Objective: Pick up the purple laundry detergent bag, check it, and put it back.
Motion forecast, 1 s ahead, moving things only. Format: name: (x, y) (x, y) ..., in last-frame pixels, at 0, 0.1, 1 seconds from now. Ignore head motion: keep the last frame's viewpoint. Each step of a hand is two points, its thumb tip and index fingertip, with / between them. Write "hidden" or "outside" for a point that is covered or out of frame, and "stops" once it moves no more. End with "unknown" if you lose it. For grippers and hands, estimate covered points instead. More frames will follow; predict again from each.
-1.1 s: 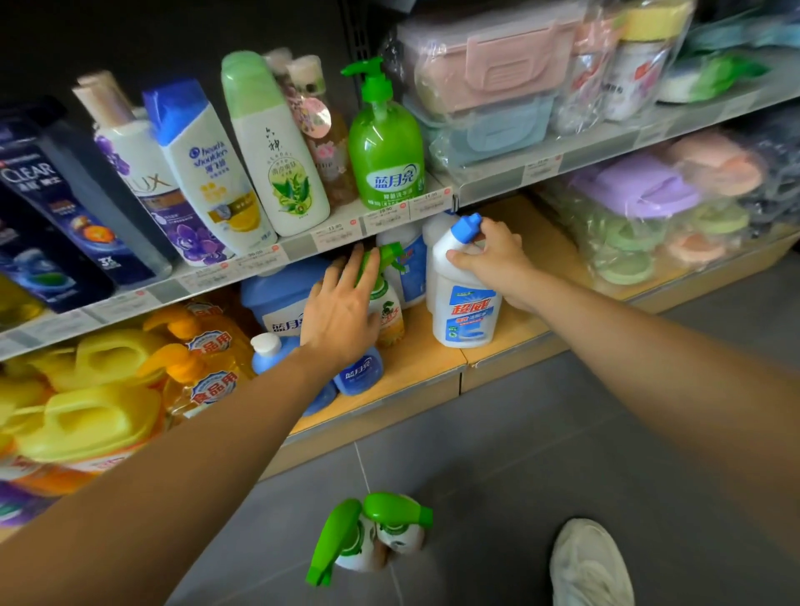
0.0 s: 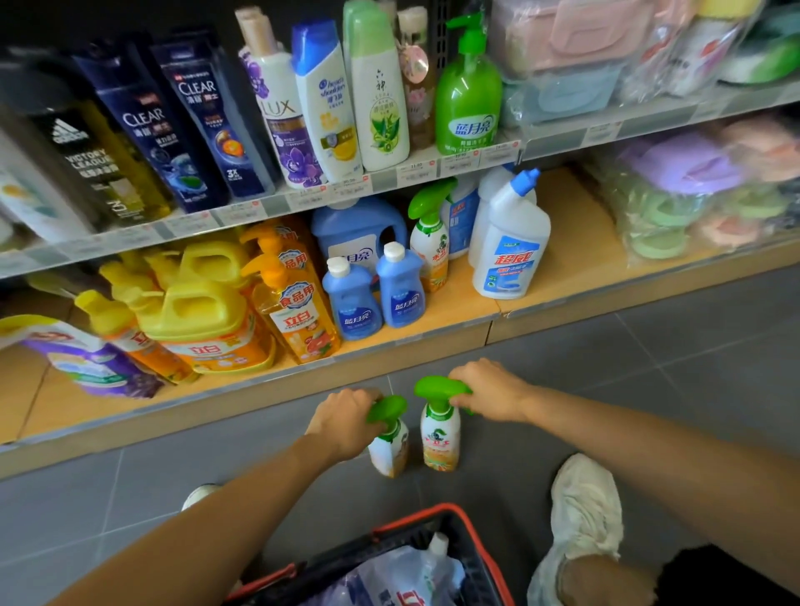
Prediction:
white spray bottle with green trigger: (389, 444) (388, 436) (448, 275)
white spray bottle with green trigger: (440, 430) (454, 402) (470, 244)
left hand: (388, 421)/(381, 407) (391, 403)/(388, 383) (440, 241)/(432, 217)
right hand: (450, 400)/(458, 398) (460, 355)/(471, 358) (475, 281)/(490, 270)

